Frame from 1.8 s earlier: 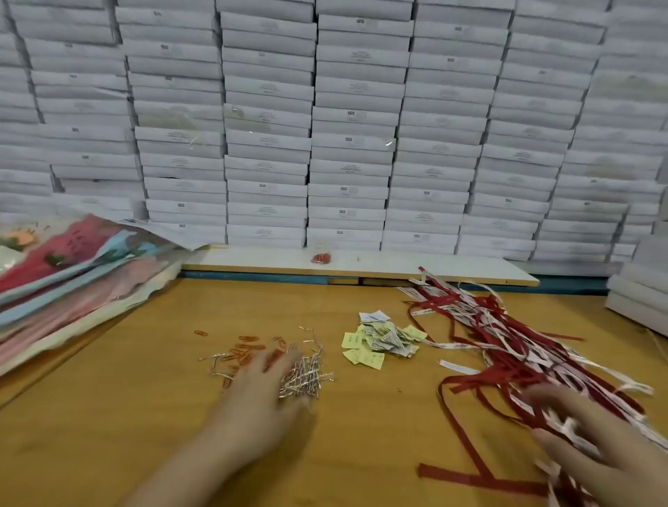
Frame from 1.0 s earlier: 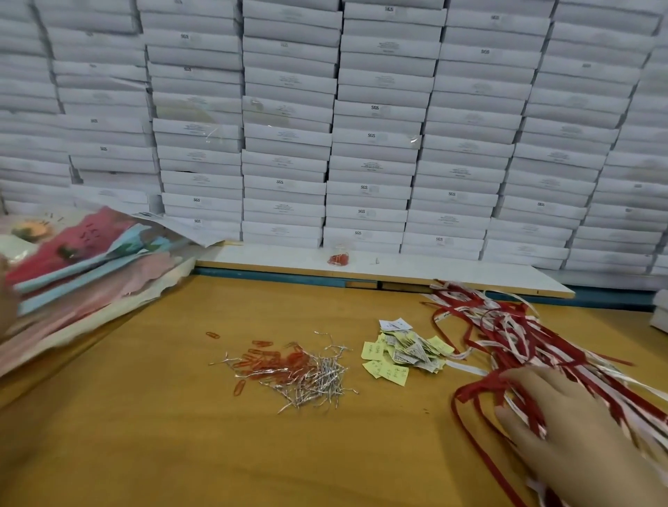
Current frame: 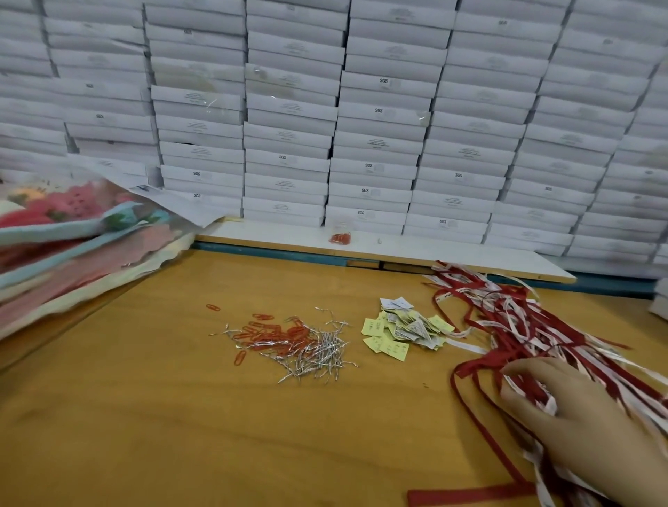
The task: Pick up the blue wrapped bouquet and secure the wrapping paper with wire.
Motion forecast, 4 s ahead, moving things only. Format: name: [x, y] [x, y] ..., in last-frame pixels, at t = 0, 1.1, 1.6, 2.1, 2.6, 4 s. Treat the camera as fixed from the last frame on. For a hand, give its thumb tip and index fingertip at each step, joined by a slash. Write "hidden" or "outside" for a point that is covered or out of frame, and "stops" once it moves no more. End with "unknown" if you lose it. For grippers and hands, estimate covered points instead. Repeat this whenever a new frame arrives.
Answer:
blue wrapped rose bouquet: hidden hidden hidden [401, 403] [385, 433] [386, 435]

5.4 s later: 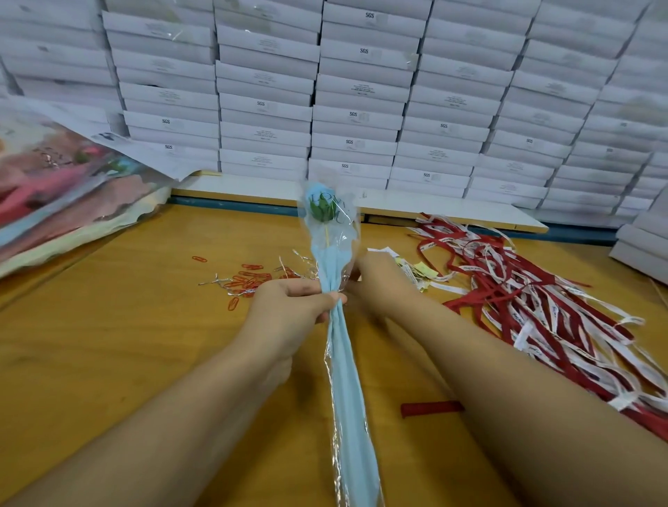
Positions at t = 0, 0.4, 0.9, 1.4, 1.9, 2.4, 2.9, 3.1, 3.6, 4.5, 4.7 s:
blue wrapped rose bouquet: [337, 319] [345, 323] [367, 332] [381, 334] [371, 325] [382, 328] [374, 329] [372, 329] [372, 322] [370, 323] [374, 327]
silver wire tie: hidden [435, 276] [361, 307] [377, 311] [370, 309] [364, 308] [357, 307] [361, 306] [367, 300] [377, 300] [380, 305]
left hand: [341, 295]/[341, 303] [351, 301]/[351, 304] [371, 311]/[373, 312] [388, 312]/[395, 314] [376, 303]/[382, 304] [389, 308]/[395, 309] [376, 308]/[380, 302] [380, 309]/[385, 304] [376, 298]/[394, 296] [376, 298]/[392, 297] [378, 304]/[391, 301]
right hand: [342, 281]/[342, 285] [435, 272]/[434, 286] [376, 315]/[385, 337] [388, 305]/[390, 325] [415, 291]/[408, 307] [409, 294]/[403, 314] [373, 299]/[379, 310] [374, 298]/[381, 312] [374, 302]/[360, 302] [377, 309]/[385, 314] [379, 310]/[384, 322]

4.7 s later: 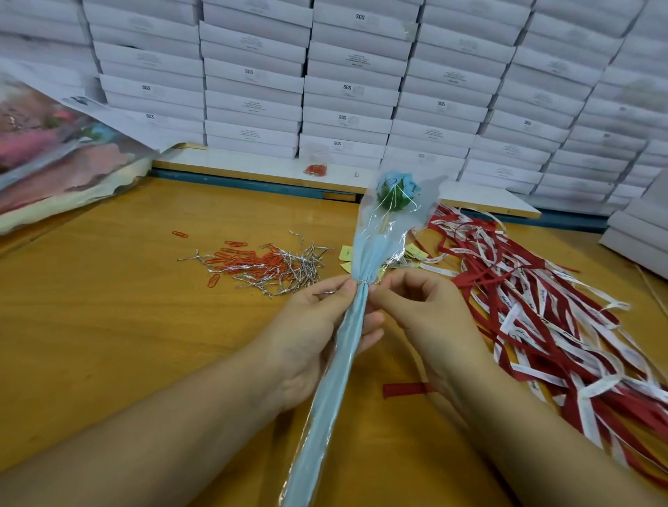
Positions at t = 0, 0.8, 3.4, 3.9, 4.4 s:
blue wrapped rose bouquet: [357, 305] [368, 311] [375, 307] stops
right hand: [363, 288]/[368, 300] [361, 289]/[357, 299] [374, 282]/[367, 276] [371, 281]/[360, 274] [370, 286]/[366, 284]

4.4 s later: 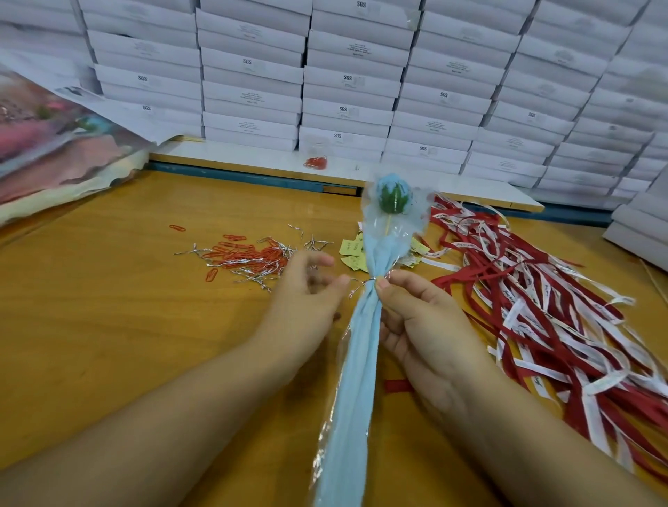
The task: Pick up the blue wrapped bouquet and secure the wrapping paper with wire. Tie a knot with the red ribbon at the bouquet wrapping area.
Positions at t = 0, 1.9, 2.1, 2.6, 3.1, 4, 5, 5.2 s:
blue wrapped rose bouquet: [369, 301] [361, 301] [358, 308] [351, 311] [358, 314] [368, 327] [367, 342] [372, 349]
silver wire tie: [369, 279] [365, 280] [362, 285] [353, 288] [358, 289] [368, 309] hidden hidden
red ribbon: hidden hidden hidden hidden [446, 307] [363, 327] hidden hidden
left hand: [347, 279]/[349, 267] [368, 276]/[379, 284] [374, 282]/[379, 287] [363, 298]/[366, 290] [367, 294]/[379, 298] [372, 317]/[377, 320] [383, 326]/[371, 334] [383, 330]/[360, 346]
right hand: [369, 281]/[365, 279] [363, 284]/[357, 275] [358, 286]/[357, 278] [369, 302]/[349, 295] [428, 266]/[423, 270] [391, 309]/[386, 285] [367, 334]/[369, 335] [372, 339]/[370, 339]

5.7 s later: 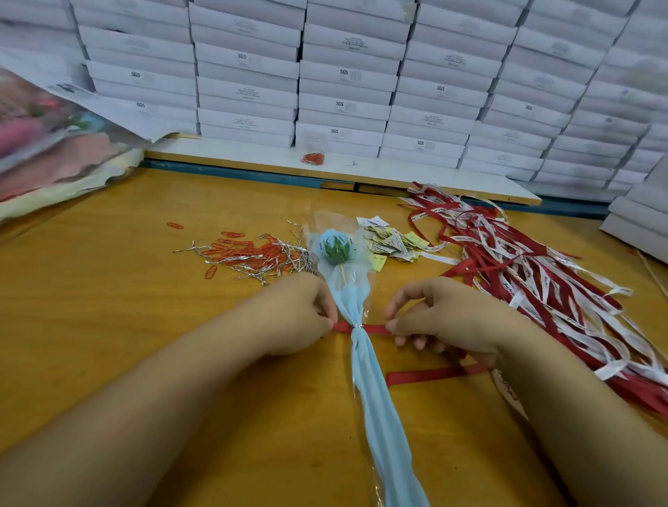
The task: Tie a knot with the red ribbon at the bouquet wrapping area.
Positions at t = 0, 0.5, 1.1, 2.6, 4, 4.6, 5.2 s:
red ribbon: [367, 329] [366, 320] [366, 297] [357, 305] [363, 306] [364, 317] [357, 320]
left hand: [333, 315]/[338, 325] [330, 310]/[352, 305] [357, 304]/[366, 283] [347, 295]/[355, 309] [363, 298]/[367, 319] [381, 314]/[361, 329] [368, 303]/[360, 325]
right hand: [383, 326]/[382, 322] [406, 316]/[383, 297] [360, 288]/[365, 296] [362, 315]/[371, 293] [420, 244]/[437, 268] [427, 237]/[444, 266] [359, 318]/[355, 323]

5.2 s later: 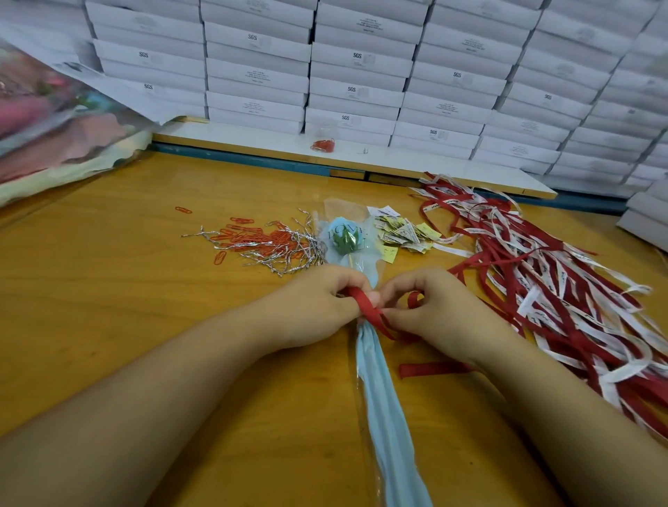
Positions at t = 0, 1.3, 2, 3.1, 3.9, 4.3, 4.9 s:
left hand: [383, 294]/[373, 316] [364, 277]/[374, 296] [319, 291]/[315, 317] [360, 302]/[351, 303] [381, 285]/[390, 298] [365, 293]/[379, 310] [379, 309]/[388, 296]
right hand: [372, 309]/[368, 314] [409, 312]/[410, 314] [414, 313]/[422, 330] [371, 311]/[383, 325] [377, 315]/[376, 325] [370, 297]/[366, 306] [370, 284]/[368, 277]

